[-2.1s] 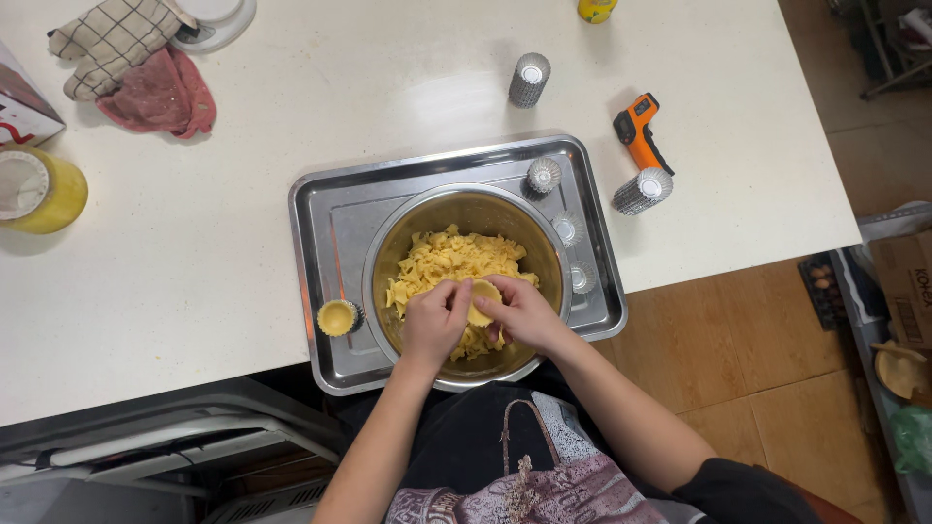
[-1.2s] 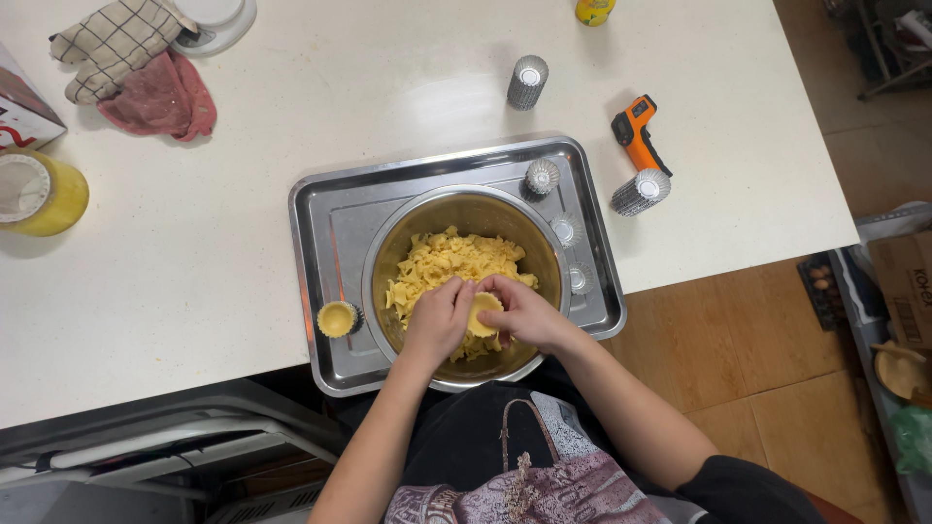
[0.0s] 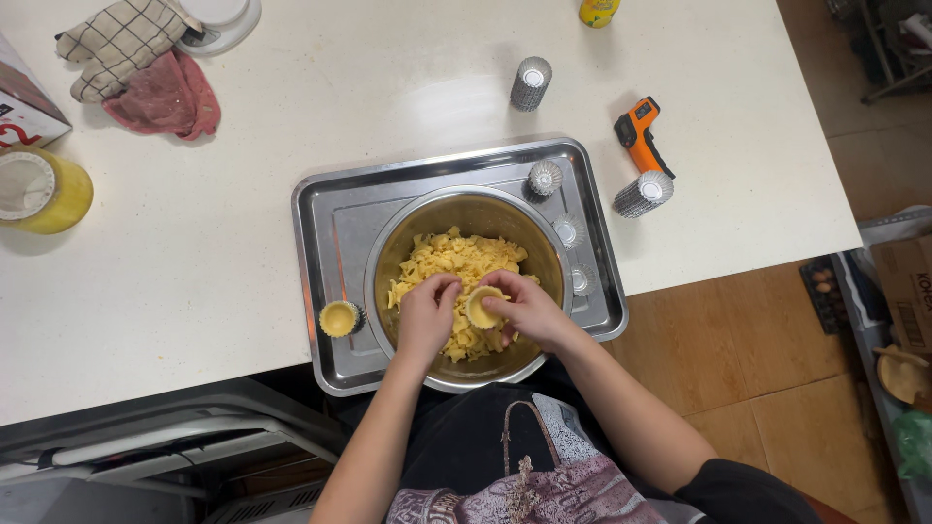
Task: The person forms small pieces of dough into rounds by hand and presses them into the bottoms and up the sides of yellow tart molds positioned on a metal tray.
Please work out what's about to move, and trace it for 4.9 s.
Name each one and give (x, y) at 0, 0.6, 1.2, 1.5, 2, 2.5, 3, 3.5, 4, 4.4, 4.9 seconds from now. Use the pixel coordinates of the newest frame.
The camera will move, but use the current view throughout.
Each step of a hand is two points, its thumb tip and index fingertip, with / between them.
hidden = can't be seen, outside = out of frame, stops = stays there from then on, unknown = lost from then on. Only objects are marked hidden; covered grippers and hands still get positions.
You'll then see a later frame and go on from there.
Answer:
dough-lined fluted tart mold: (485, 307) (489, 295) (498, 286) (492, 294) (486, 302) (490, 303) (489, 297) (491, 296) (493, 292) (495, 291) (484, 310)
left hand: (455, 285)/(458, 286) (457, 289)/(459, 288) (462, 300)/(468, 293) (444, 275)/(448, 268) (466, 280)/(460, 293) (457, 286)/(458, 289) (475, 297)/(467, 308) (460, 286)/(459, 308) (473, 298)/(475, 308) (448, 288)/(452, 286) (474, 287)/(464, 302)
right hand: (484, 302)/(478, 293) (489, 291)/(487, 284) (496, 284)/(493, 274) (488, 291)/(485, 278) (483, 299)/(479, 289) (486, 297)/(479, 294) (488, 295)/(483, 283) (489, 293)/(489, 282) (489, 288)/(488, 280) (492, 288)/(492, 276) (480, 305)/(476, 298)

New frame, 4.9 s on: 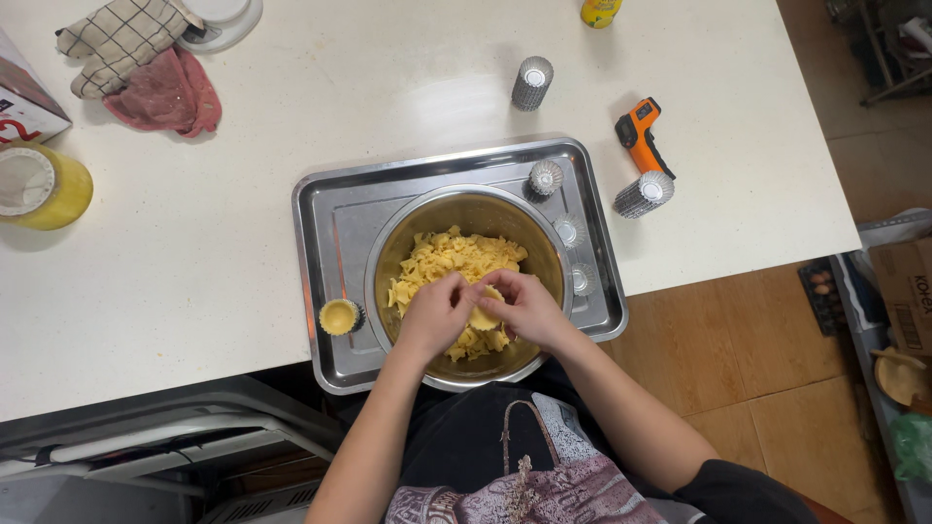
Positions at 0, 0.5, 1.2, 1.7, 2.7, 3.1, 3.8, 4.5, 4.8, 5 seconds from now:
dough-lined fluted tart mold: (485, 307) (487, 306) (492, 297) (491, 297) (484, 302) (482, 315) (489, 298) (484, 296) (470, 299) (458, 289)
left hand: (476, 285)/(465, 300) (457, 280)/(455, 285) (461, 296)/(464, 296) (469, 300)/(472, 305) (447, 279)/(448, 273) (470, 287)/(463, 304) (477, 306)/(469, 320) (447, 271)/(489, 269) (450, 276)/(479, 264) (438, 268)/(465, 251)
right hand: (481, 302)/(477, 295) (483, 300)/(481, 291) (489, 294)/(484, 286) (489, 293)/(484, 284) (483, 298)/(481, 289) (477, 310)/(473, 300) (486, 291)/(484, 281) (486, 287)/(482, 280) (490, 292)/(499, 264) (584, 442)/(579, 409)

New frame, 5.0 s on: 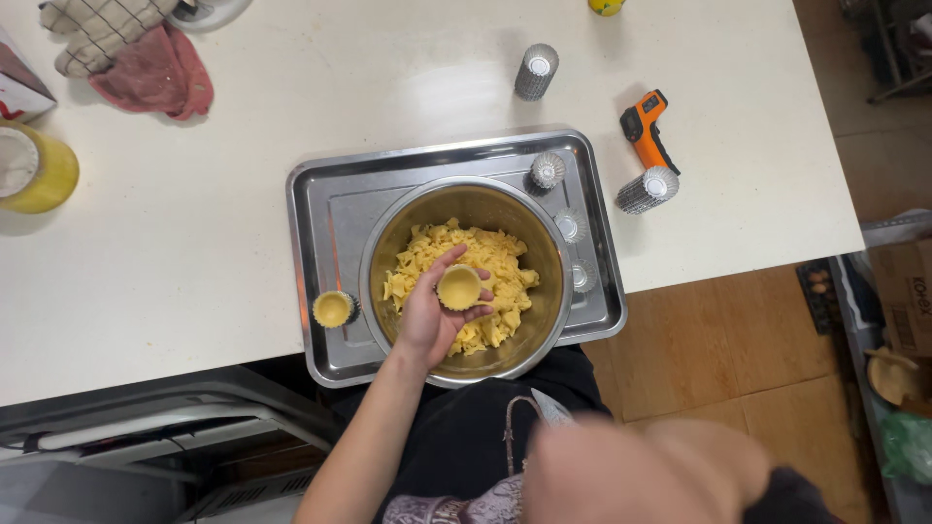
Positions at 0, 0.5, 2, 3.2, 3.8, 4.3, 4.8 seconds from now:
dough-lined fluted tart mold: (459, 287) (441, 283) (474, 310) (482, 302) (475, 307) stops
left hand: (438, 265)/(465, 248) (422, 266)/(446, 241) (455, 272)/(475, 251) (476, 280)/(482, 253) (461, 271)/(471, 246) (462, 279)/(477, 253) (459, 273)/(483, 253)
right hand: (588, 449)/(583, 415) (682, 519)/(673, 465) (473, 295)/(470, 284) stops

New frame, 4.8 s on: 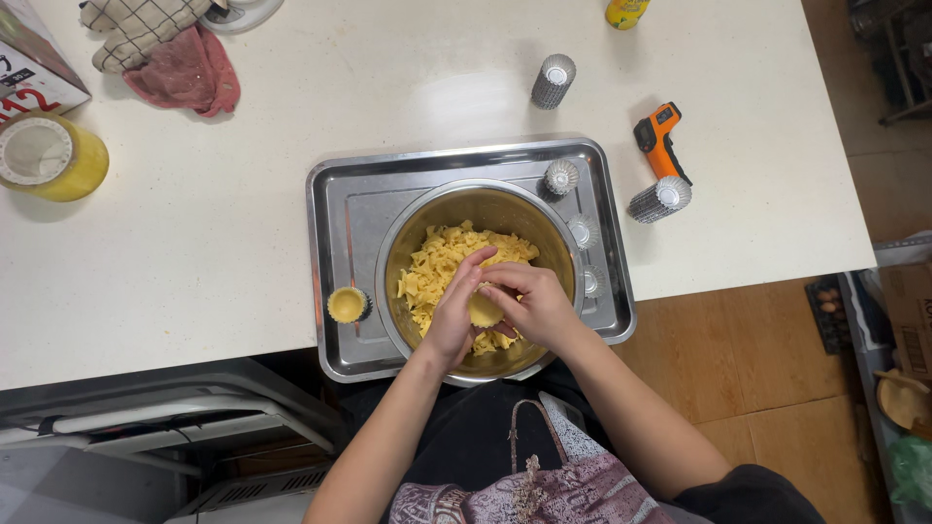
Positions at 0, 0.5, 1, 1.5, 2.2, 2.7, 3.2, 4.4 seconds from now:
right hand: (484, 291)/(478, 278) (487, 298)/(480, 278) (488, 288)/(478, 282) (494, 289)/(480, 286) (489, 295)/(480, 276) (489, 297)/(482, 279) (488, 295)/(480, 279) (508, 287)/(487, 276)

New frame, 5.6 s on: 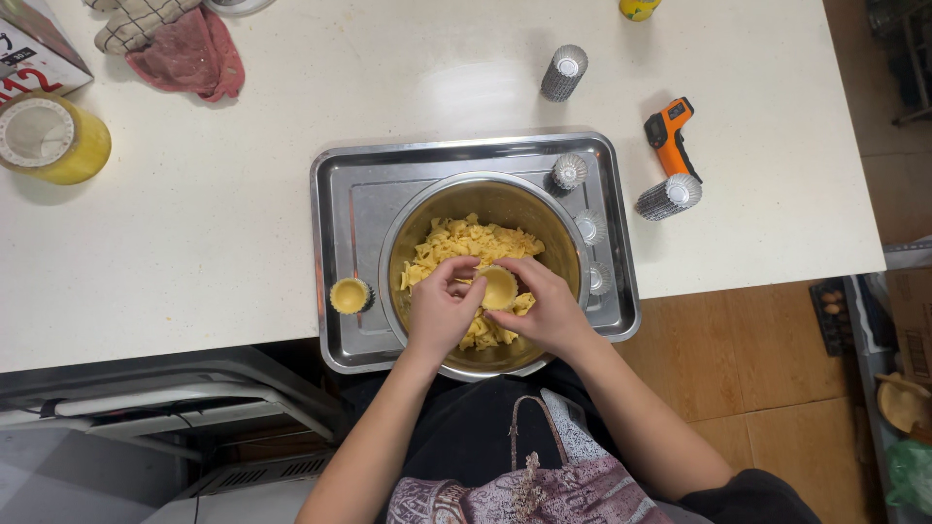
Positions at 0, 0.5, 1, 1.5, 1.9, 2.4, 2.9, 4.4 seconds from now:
dough-lined fluted tart mold: (495, 287) (490, 282) (357, 284) (346, 298) stops
empty silver fluted tart mold: (588, 227) (588, 227) (588, 227) (588, 227) (588, 227) (586, 229) (607, 215) (447, 272)
left hand: (482, 281)/(477, 262) (506, 293)/(483, 254) (393, 298)/(363, 258) (360, 316)/(340, 270) (363, 315)/(343, 276) (389, 282)/(365, 255) (486, 282)/(475, 255) (536, 290)/(530, 271)
right hand: (489, 315)/(496, 261) (491, 311)/(496, 264) (487, 318)/(497, 256) (497, 308)/(504, 259) (494, 308)/(499, 263) (590, 243)/(603, 218) (581, 236)/(609, 204) (591, 241)/(493, 255)

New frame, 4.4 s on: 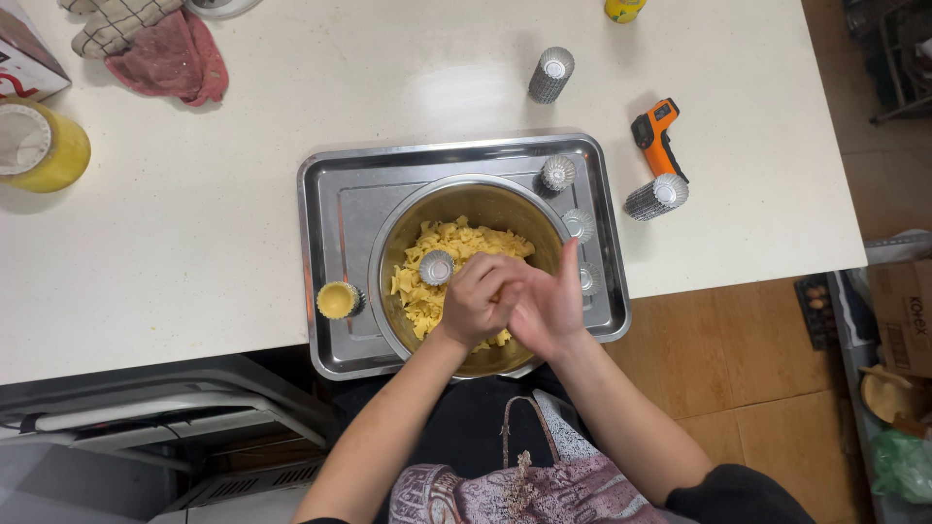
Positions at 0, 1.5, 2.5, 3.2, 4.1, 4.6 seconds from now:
piece of yellow dough: hidden (489, 270) hidden (521, 377) (480, 311) (515, 284)
left hand: (527, 286)/(521, 268) (508, 268)/(491, 221) (540, 312)/(520, 219) (514, 324)/(504, 230) (437, 263)/(477, 228) (441, 260)/(431, 235)
right hand: (580, 238)/(484, 253) (536, 236)/(489, 224) (562, 270)/(496, 238) (555, 278)/(489, 238) (483, 303)/(469, 290) (516, 284)/(513, 266)

